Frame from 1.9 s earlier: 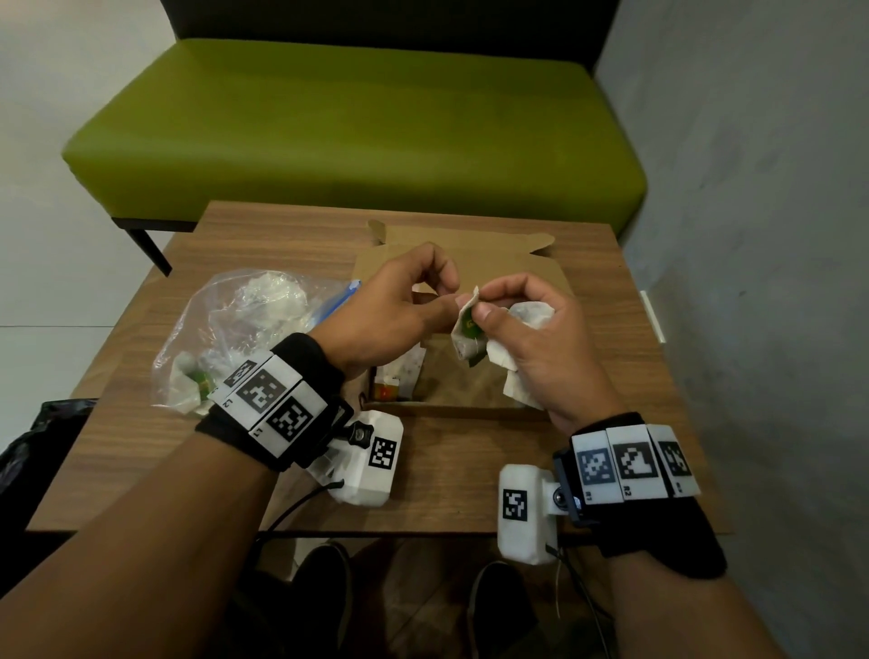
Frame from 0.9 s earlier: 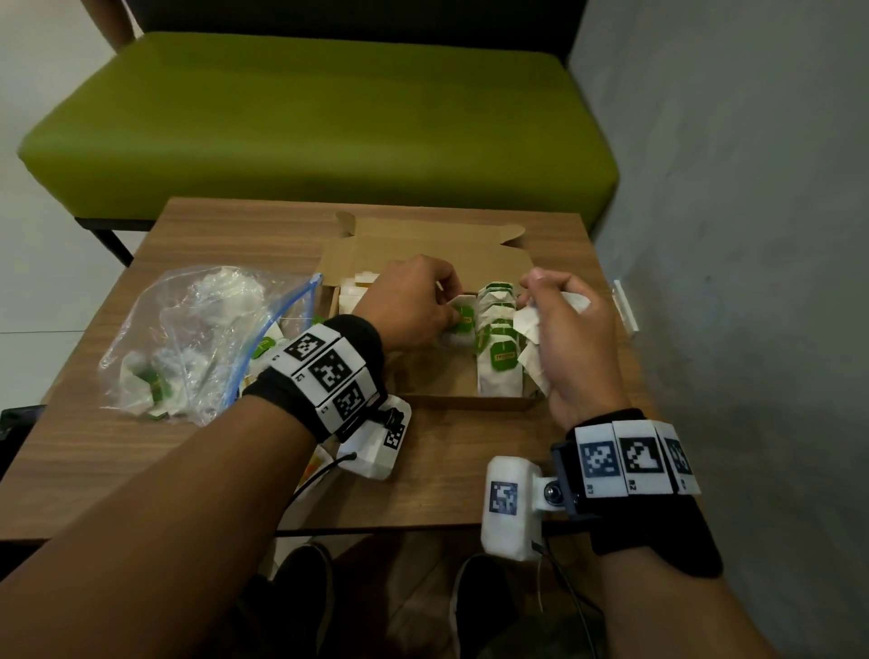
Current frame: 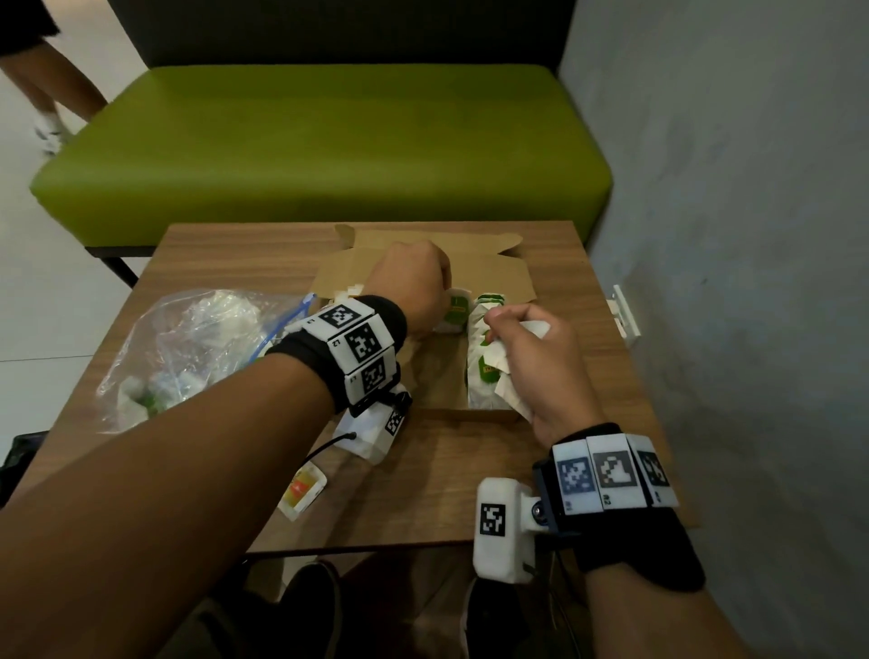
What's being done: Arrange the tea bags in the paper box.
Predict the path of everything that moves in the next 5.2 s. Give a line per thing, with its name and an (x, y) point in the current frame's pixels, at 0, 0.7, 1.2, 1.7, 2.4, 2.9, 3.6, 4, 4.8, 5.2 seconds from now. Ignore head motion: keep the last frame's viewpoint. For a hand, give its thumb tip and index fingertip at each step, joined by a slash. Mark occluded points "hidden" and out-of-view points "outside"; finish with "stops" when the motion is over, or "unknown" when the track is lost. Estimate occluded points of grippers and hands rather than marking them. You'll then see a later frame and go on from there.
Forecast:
green-tag tea bag: (455, 311) (447, 327) (448, 322) (443, 306) stops
green-tag tea bag: hidden hidden hidden hidden (463, 310) (423, 311) (410, 258) (385, 249) (416, 329) (404, 322)
bunch of white tea bags: (511, 361) (507, 364) (507, 365) (503, 359) (466, 358) (466, 383) (456, 384) (446, 398) (468, 369) (466, 366)
left hand: (438, 291)/(448, 291) (430, 310)/(437, 307) (437, 297)/(426, 288) (406, 297)/(402, 293) (466, 318)/(454, 299) (425, 288)/(435, 260) (404, 251)/(408, 255) (379, 245)/(382, 242) (420, 301)/(440, 288) (414, 315)/(428, 311)
right hand: (491, 308)/(484, 321) (489, 310)/(482, 321) (489, 310)/(482, 324) (484, 304)/(479, 316) (494, 267)/(443, 290) (426, 318)/(417, 299) (418, 322)/(409, 328) (398, 338)/(391, 345) (430, 300)/(431, 281) (429, 307)/(427, 295)

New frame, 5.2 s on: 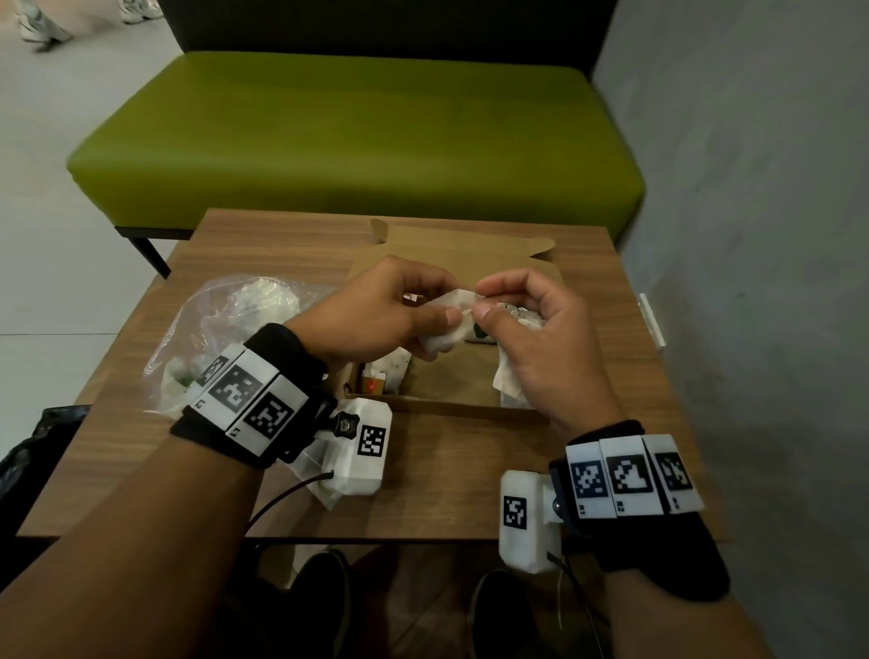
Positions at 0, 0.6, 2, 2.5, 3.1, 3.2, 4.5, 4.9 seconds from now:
green-tag tea bag: (451, 319) (438, 317) (480, 302) (490, 329) (486, 322) stops
bunch of white tea bags: (512, 367) (508, 372) (523, 378) (546, 385) (541, 385) (542, 384) (520, 367) (520, 369)
left hand: (461, 313)/(475, 309) (440, 313)/(441, 327) (484, 300)/(489, 287) (486, 322)/(484, 316) (483, 327)/(456, 291) (488, 341)/(455, 291) (504, 331)/(493, 320) (514, 338)/(499, 317)
right hand: (476, 306)/(477, 293) (461, 324)/(461, 300) (496, 305)/(492, 313) (536, 312)/(528, 321) (536, 306)/(522, 321) (535, 306)/(521, 320) (540, 301)/(524, 294) (530, 302)/(529, 293)

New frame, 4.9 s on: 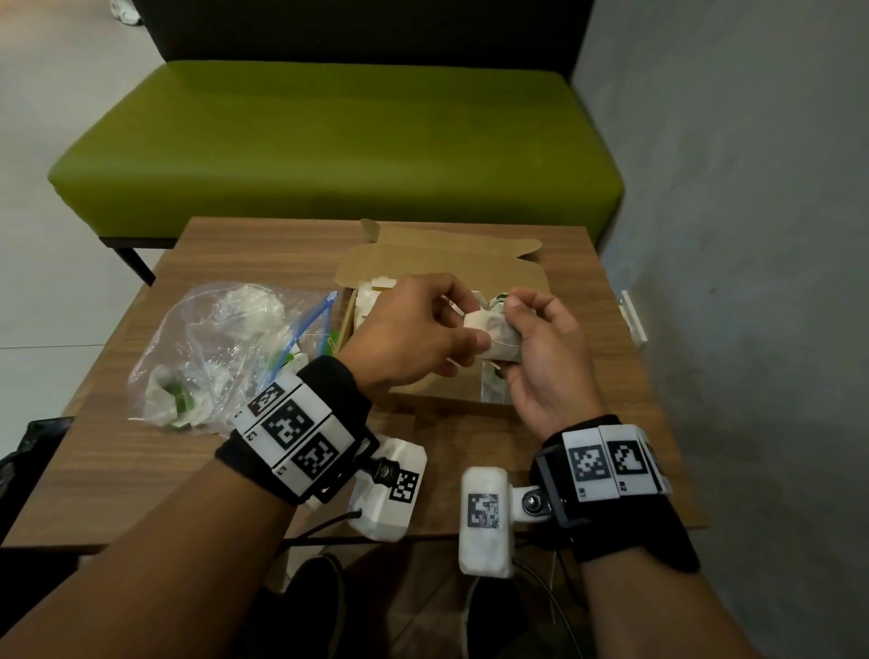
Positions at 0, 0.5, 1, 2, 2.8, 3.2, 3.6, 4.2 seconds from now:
orange-tag tea bag: (493, 334) (485, 272) (476, 293) (380, 367) (373, 356) (361, 359) (411, 335) (422, 320)
orange-tag speckled tea bag: hidden hidden hidden hidden hidden hidden (359, 347) (345, 303)
bunch of white tea bags: (500, 367) (528, 355) (501, 369) (448, 425) (445, 409) (428, 412) (463, 396) (464, 388)
left hand: (491, 336)/(477, 316) (458, 267)/(460, 259) (455, 284)/(450, 289) (368, 352)/(381, 327) (358, 313)/(366, 318) (360, 313)/(363, 320) (370, 325)/(370, 316) (356, 276)/(357, 283)
right hand: (507, 301)/(506, 293) (534, 268)/(503, 303) (477, 296)/(466, 287) (378, 369)/(390, 379) (377, 360)/(385, 373) (366, 359)/(375, 370) (413, 334)/(426, 350) (411, 329)/(420, 335)

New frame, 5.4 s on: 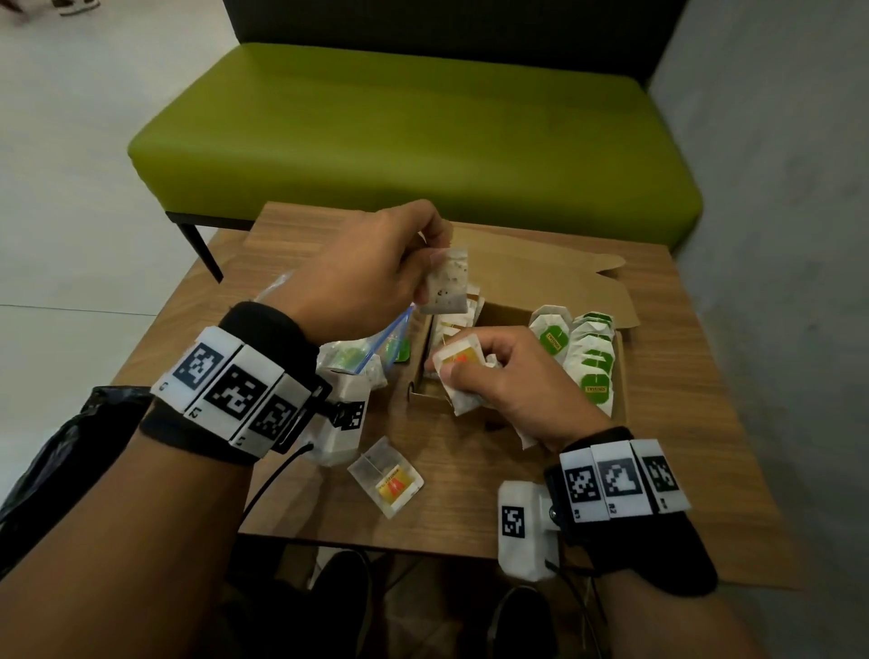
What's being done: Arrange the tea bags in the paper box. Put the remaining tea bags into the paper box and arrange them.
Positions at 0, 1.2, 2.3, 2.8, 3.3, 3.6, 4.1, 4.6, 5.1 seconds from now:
orange-tag tea bag: (460, 370) (500, 349) (488, 336) (516, 314) (497, 362) (479, 371) (496, 358) (503, 342) (471, 348)
orange-tag speckled tea bag: (445, 281) (468, 266) (434, 275) (465, 319) (450, 359) (449, 360) (452, 354) (447, 360) (435, 365)
bunch of white tea bags: (524, 435) (535, 421) (521, 420) (525, 400) (534, 437) (524, 438) (530, 433) (517, 410) (518, 422)
left hand: (442, 245)/(441, 251) (445, 226)/(461, 235) (417, 235)/(432, 244) (463, 277)/(473, 293) (454, 342)/(454, 346) (451, 338)/(451, 337) (452, 332)/(450, 329) (457, 310)/(460, 307) (466, 321)/(466, 328)
right hand: (443, 365)/(429, 362) (462, 340)/(468, 309) (438, 332)/(443, 345) (466, 305)/(477, 318) (452, 370)/(474, 382) (444, 378)/(473, 379) (461, 362)/(482, 379) (461, 351)/(473, 312) (445, 369)/(459, 321)

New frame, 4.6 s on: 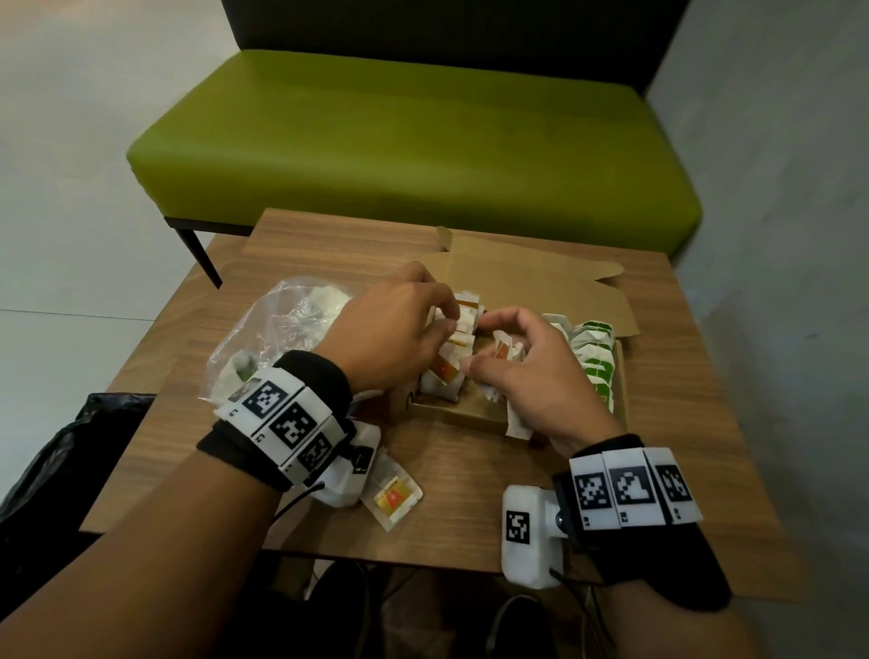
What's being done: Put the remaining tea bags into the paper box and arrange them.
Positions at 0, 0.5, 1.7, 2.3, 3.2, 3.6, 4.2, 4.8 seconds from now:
orange-tag tea bag: (504, 353) (471, 360) (453, 371) stops
orange-tag speckled tea bag: hidden hidden hidden hidden (494, 305) (484, 306) (469, 307) (485, 288)
bunch of white tea bags: (517, 421) (518, 434) (507, 430) (530, 404) (551, 350) (544, 338) (570, 329) (543, 337)
left hand: (457, 319)/(459, 317) (466, 331)/(466, 338) (442, 354)/(434, 336) (443, 348)/(433, 334) (479, 302)/(478, 306) (490, 302)/(486, 306) (460, 303)/(470, 273) (478, 285)/(478, 282)
right hand: (461, 361)/(473, 321) (445, 379)/(458, 331) (456, 380)/(471, 377) (490, 313)/(501, 333) (551, 312)/(539, 300) (500, 309)/(485, 309) (526, 301)/(508, 317) (486, 315)/(487, 309)

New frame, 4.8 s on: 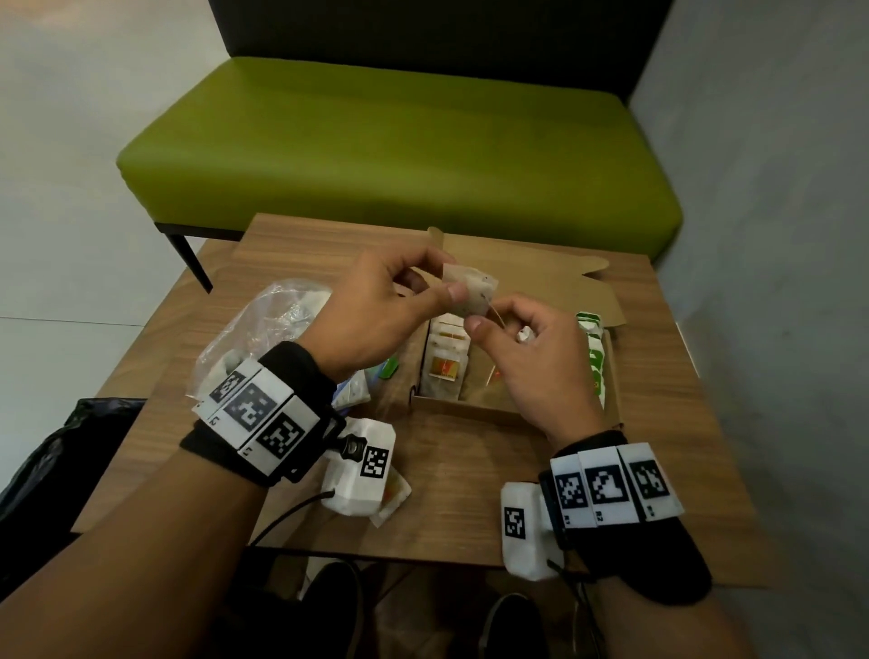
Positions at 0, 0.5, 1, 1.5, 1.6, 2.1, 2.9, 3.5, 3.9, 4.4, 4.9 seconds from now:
orange-tag speckled tea bag: (468, 289) (479, 303) (470, 314) (451, 286) (454, 281) (448, 281) (452, 358) (460, 340) (450, 371) (439, 377) (440, 379)
bunch of white tea bags: (525, 336) (533, 334) (533, 334) (516, 345) (507, 350) (508, 354) (541, 330) (529, 328) (503, 364) (491, 368) (483, 371)
left hand: (462, 286)/(462, 284) (464, 295)/(473, 292) (468, 298)/(469, 299) (437, 267)/(442, 276) (432, 261)/(442, 270) (430, 252)/(441, 276) (462, 333)/(457, 339) (461, 306)/(465, 326) (453, 348)/(444, 347) (428, 352)/(421, 340) (429, 354)/(422, 341)
right hand: (470, 316)/(472, 310) (479, 310)/(483, 290) (480, 309)/(482, 307) (468, 317)/(462, 332) (458, 326)/(451, 344) (462, 327)/(458, 363) (491, 318)/(480, 318) (468, 315)/(483, 311) (452, 358)/(463, 377) (443, 378)/(459, 386) (436, 390)/(461, 386)

